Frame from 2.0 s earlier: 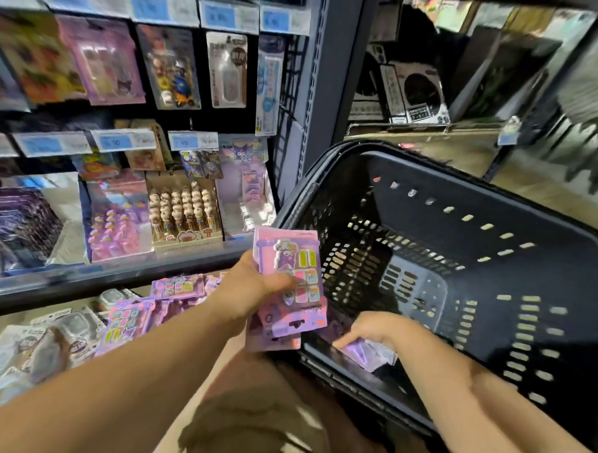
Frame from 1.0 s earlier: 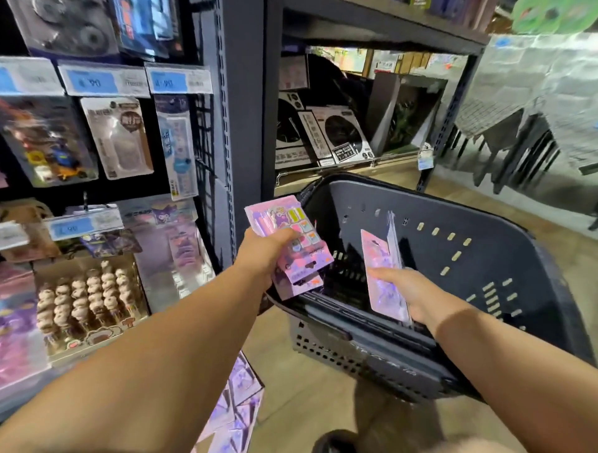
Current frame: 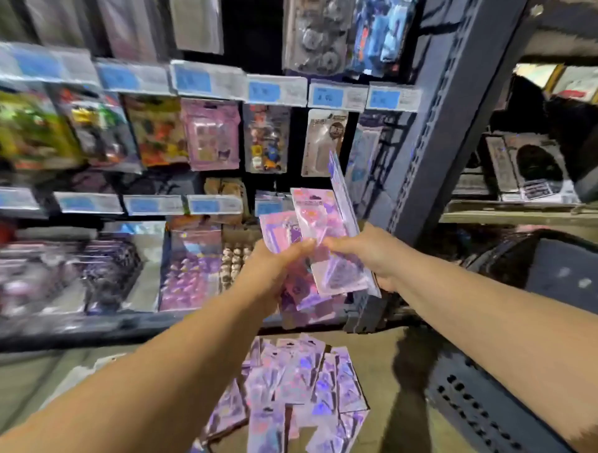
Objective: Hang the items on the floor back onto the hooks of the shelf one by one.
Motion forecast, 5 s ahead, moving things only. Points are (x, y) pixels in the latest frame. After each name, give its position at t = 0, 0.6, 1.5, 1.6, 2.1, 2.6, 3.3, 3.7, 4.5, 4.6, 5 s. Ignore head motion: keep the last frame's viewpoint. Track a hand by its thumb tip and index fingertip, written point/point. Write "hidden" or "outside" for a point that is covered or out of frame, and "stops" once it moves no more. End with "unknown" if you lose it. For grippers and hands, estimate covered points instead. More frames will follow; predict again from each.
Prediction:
pink eraser set pack: (292, 262) (170, 396) (180, 378) (187, 380) (220, 393) (175, 401) (163, 396) (156, 392) stops
blue ruler pack: (350, 219) (251, 357) (254, 365) (233, 371) (258, 384) (212, 385) (206, 365) (252, 374) (204, 402) (195, 414) outside
purple corner clip pack: (327, 241) (224, 376) hidden hidden hidden hidden hidden hidden hidden hidden hidden
purple corner clip pack: (308, 310) (144, 442) (137, 405) (135, 411) (86, 420) (86, 415) (134, 381) (182, 392) (204, 386) stops
left hand: (323, 242)/(318, 238) (205, 384)/(201, 383) (199, 372)/(201, 379) (198, 365)/(201, 379) (148, 403)/(143, 408) (127, 414)/(127, 416) (175, 377)/(177, 380) (209, 388)/(203, 396) (193, 375)/(196, 379) (184, 388)/(186, 391) outside
right hand: (315, 239)/(325, 230) (232, 379)/(228, 377) (227, 366)/(243, 373) (199, 377)/(233, 372) (222, 401)/(244, 396) (189, 404)/(204, 396) (180, 387)/(180, 384) (233, 402)/(227, 392) (195, 392)/(208, 381) (184, 406)/(202, 387) outside

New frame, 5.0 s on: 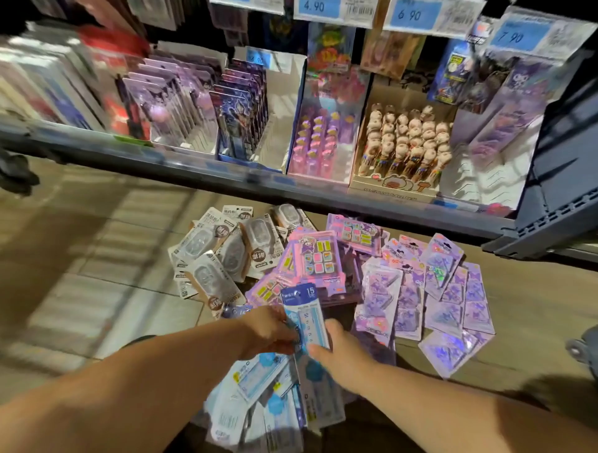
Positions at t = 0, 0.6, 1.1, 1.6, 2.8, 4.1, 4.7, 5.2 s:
blue ruler pack: (312, 353) (302, 366) stops
purple corner clip pack: (377, 301) (377, 301) (377, 303) (383, 285) (393, 284) (367, 260) (357, 267) (359, 300)
purple corner clip pack: hidden hidden hidden hidden (391, 251) (380, 259) (406, 274) (351, 271)
purple corner clip pack: (409, 301) (409, 301) (409, 301) (409, 301) (409, 301) (409, 277) (453, 280) (397, 288)
left hand: (295, 340)/(305, 336) (284, 330)/(282, 324) (337, 320)/(332, 317) (377, 303)/(377, 305) (382, 291)/(376, 289) (363, 290)/(360, 287) (355, 291)/(352, 287) (372, 274)/(355, 278)
right hand: (308, 343)/(315, 323) (340, 334)/(342, 334) (391, 302)/(396, 306) (387, 295)/(413, 296) (393, 240)/(400, 234) (409, 259)/(412, 250) (441, 248)/(441, 237) (371, 247)/(372, 235)

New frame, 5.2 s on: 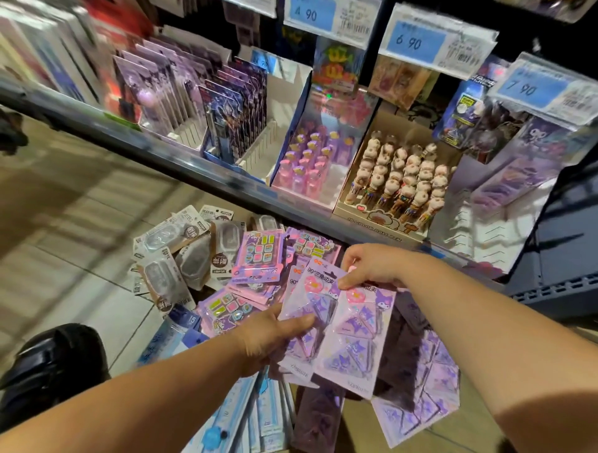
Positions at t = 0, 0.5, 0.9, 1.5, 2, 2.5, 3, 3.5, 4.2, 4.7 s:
purple corner clip pack: (294, 350) (273, 313) hidden hidden hidden hidden hidden hidden hidden hidden
purple corner clip pack: (306, 308) (293, 301) (277, 285) (247, 282) (245, 267) (267, 235) (313, 222) (384, 201) (400, 188) (405, 179)
purple corner clip pack: (355, 336) (337, 327) (298, 340) (263, 322) (258, 311) (277, 275) (339, 270) (409, 251) (420, 233) (426, 220)
purple corner clip pack: hidden hidden hidden (343, 285) (342, 287) (379, 303) (477, 285) (547, 269) (584, 192) (541, 161)
left hand: (323, 320)/(311, 316) (293, 304)/(289, 301) (303, 343)/(310, 314) (272, 342)/(273, 316) (269, 321)/(268, 299) (285, 293)/(289, 279) (345, 292)/(347, 280) (430, 270)/(417, 242) (442, 247)/(425, 230) (441, 231)/(433, 221)
right hand: (335, 285)/(341, 271) (315, 281)/(329, 266) (277, 288)/(305, 268) (340, 280)/(363, 281) (329, 279)/(369, 277) (348, 300)/(367, 304) (451, 277)/(455, 279) (536, 291)/(493, 259) (585, 179)/(585, 185) (563, 151)/(539, 147)

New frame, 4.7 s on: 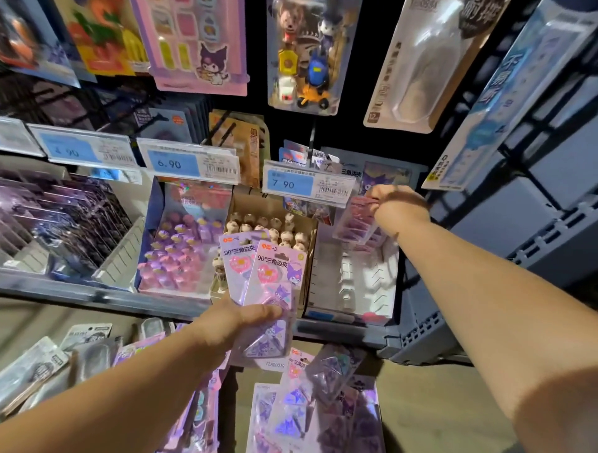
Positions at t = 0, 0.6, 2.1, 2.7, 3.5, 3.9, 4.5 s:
purple corner clip pack: (239, 269) (251, 266) (252, 252) (247, 256) (259, 253) (260, 255) (270, 295)
purple corner clip pack: (271, 304) (288, 294) (292, 284) (290, 283) (297, 285) (297, 288) (325, 291)
purple corner clip pack: (358, 222) (350, 214) (360, 202) (355, 209) (351, 221) stops
left hand: (279, 317)/(283, 301) (298, 314)/(298, 300) (299, 315)/(295, 290) (295, 312)/(294, 287) (300, 304)/(301, 286) (301, 304)/(304, 284) (290, 290)/(294, 289)
right hand: (384, 204)/(369, 202) (354, 198)/(348, 197) (363, 197)/(362, 193) (366, 205)/(360, 199) (378, 202)/(384, 196) (311, 246)/(312, 248) (332, 253)/(333, 243)

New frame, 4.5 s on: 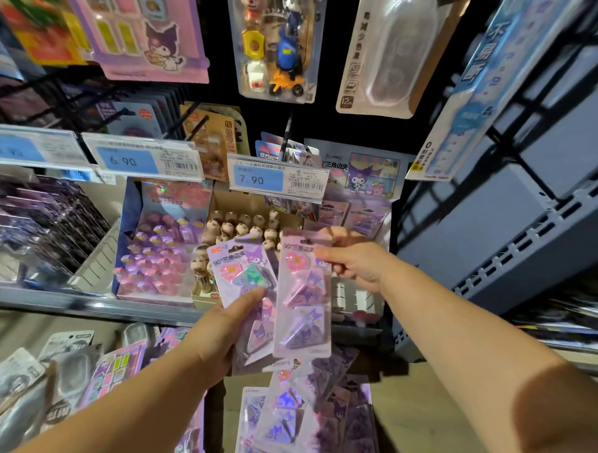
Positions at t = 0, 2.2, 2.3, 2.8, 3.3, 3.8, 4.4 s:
purple corner clip pack: (248, 299) (260, 289) (261, 290) (274, 302) (316, 294) (342, 237) (331, 228)
purple corner clip pack: (304, 294) (353, 217) (354, 218) (360, 222) (360, 222) hidden hidden
left hand: (269, 294)/(275, 292) (268, 297)/(272, 289) (269, 298)/(272, 288) (291, 308)/(289, 293) (280, 289)/(288, 298) (270, 289)/(278, 291) (266, 283)/(271, 285)
right hand: (315, 251)/(315, 241) (346, 212)/(344, 206) (359, 212)/(355, 207) (295, 250)/(301, 248) (326, 241)/(326, 240) (369, 203)/(363, 210) (356, 204)/(349, 202)

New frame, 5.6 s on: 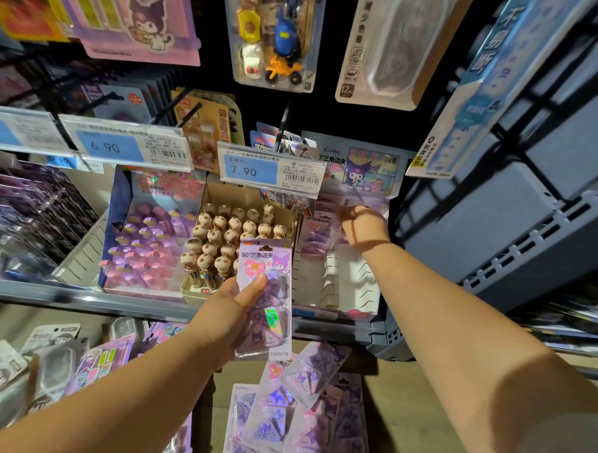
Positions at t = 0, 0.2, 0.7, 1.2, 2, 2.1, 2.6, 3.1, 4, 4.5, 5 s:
purple corner clip pack: (264, 299) (271, 296) (285, 302) (340, 247) (322, 228) (322, 229) (322, 228) (322, 229) (321, 239) stops
left hand: (265, 277)/(270, 277) (273, 275)/(274, 276) (292, 277)/(292, 276) (267, 280)/(263, 278) (237, 259)/(246, 250) (236, 260)/(244, 251) (236, 259)/(245, 252) (237, 258)/(246, 252) (239, 256)/(247, 249) (222, 370)/(234, 349) outside/(225, 440)
right hand: (348, 212)/(347, 212) (335, 204)/(333, 217) (296, 251)/(293, 240) (354, 206)/(348, 204) (347, 209)/(338, 210) (345, 211)/(336, 212) (351, 204)/(345, 208) (341, 201)/(339, 202) (344, 217)/(342, 228) (285, 310)/(294, 317) (292, 417)/(296, 366)

